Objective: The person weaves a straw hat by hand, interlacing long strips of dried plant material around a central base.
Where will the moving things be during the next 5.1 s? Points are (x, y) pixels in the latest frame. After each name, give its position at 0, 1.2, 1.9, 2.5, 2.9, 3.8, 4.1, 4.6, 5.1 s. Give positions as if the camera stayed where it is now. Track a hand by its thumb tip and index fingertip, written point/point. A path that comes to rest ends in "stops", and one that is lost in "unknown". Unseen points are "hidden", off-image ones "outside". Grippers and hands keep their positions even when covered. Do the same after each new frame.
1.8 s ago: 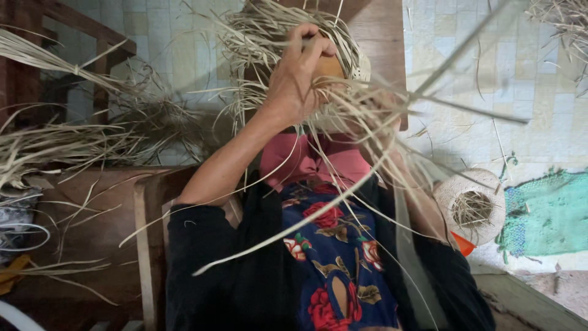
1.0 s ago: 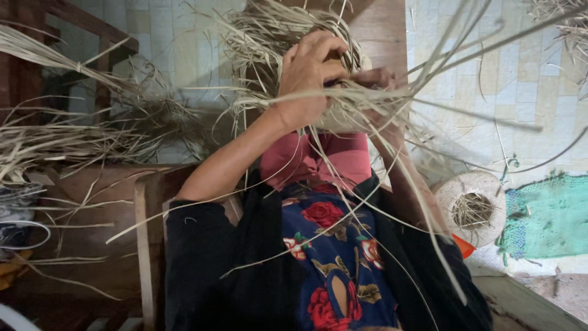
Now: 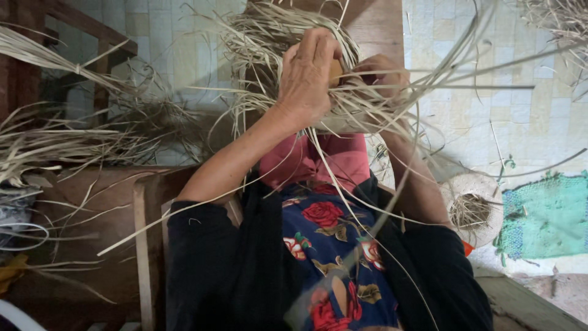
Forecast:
partly woven straw hat: (315, 74) (312, 72) (311, 72) (317, 72) (322, 75) (317, 74) (320, 71) (326, 74) (329, 77)
left hand: (312, 88)/(338, 56) (329, 23)/(325, 24) (292, 8)/outside unknown
right hand: (346, 75)/(354, 74) (302, 120)/(298, 105) (336, 151)/(336, 146) (381, 158)/(373, 135) (425, 121)/(443, 109) (353, 99)/(356, 95) (308, 135)/(310, 127) (364, 105)/(412, 69) (338, 109)/(404, 74)

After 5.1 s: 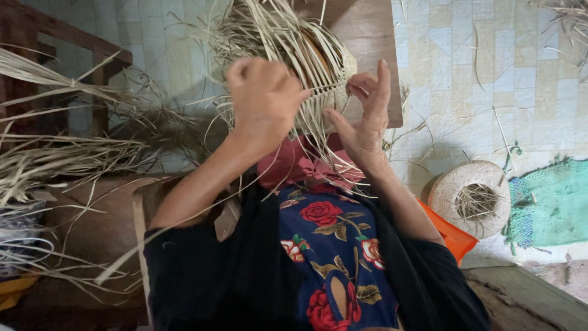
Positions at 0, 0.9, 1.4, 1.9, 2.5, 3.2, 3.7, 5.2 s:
partly woven straw hat: (306, 74) (298, 76) (300, 74) (307, 75) (292, 74) (288, 73) (283, 71) (289, 71)
left hand: (308, 89)/(290, 97) (280, 100)/(267, 109) (280, 97)/(268, 107) (282, 96)/(272, 105) (285, 99)/(270, 105) (284, 98)/(275, 104) (275, 99)/(273, 94) (288, 95)/(279, 76)
right hand: (322, 106)/(385, 65) (321, 107)/(339, 83) (298, 152)/(295, 122) (364, 139)/(376, 112) (291, 118)/(297, 90) (288, 119)/(302, 86) (284, 101)/(289, 81) (300, 102)/(304, 93)

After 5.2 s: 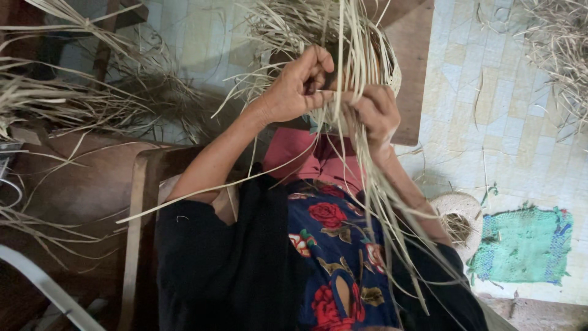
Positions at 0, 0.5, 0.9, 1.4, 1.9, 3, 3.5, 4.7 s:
left hand: (331, 93)/(329, 73) (335, 92)/(329, 75) (335, 95)/(331, 75) (334, 95)/(331, 76) (337, 103)/(354, 55) (322, 47)/(332, 71) (339, 93)/(336, 67) (331, 94)/(332, 62)
right hand: (338, 103)/(344, 95) (334, 108)/(340, 95) (334, 113)/(343, 107) (342, 116)/(345, 99) (353, 77)/(363, 65) (351, 103)/(356, 102) (348, 95)/(358, 101) (343, 110)/(351, 100)

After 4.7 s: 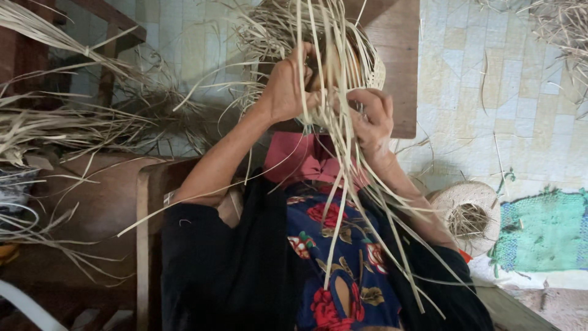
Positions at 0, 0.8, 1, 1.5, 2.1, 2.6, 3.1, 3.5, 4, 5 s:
left hand: (321, 93)/(319, 62) (308, 85)/(312, 57) (320, 100)/(320, 51) (338, 93)/(319, 53) (348, 95)/(324, 47) (347, 101)/(328, 39) (323, 93)/(361, 47) (326, 81)/(321, 46) (343, 90)/(338, 64) (348, 90)/(335, 62)
right hand: (333, 108)/(340, 98) (335, 89)/(339, 85) (346, 71)/(348, 69) (331, 93)/(343, 77) (338, 78)/(341, 74) (332, 107)/(345, 96) (343, 79)/(348, 65) (343, 79)/(352, 81) (342, 99)/(344, 97) (339, 93)/(344, 88)

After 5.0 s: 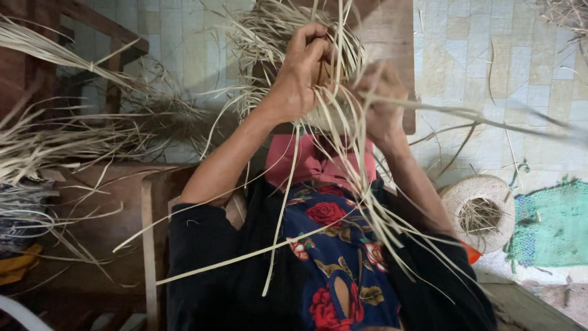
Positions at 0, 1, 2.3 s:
left hand: (348, 89)/(333, 62) (323, 86)/(326, 54) (345, 90)/(331, 84)
right hand: (338, 92)/(343, 86) (351, 96)/(357, 91) (355, 61)/(370, 62)

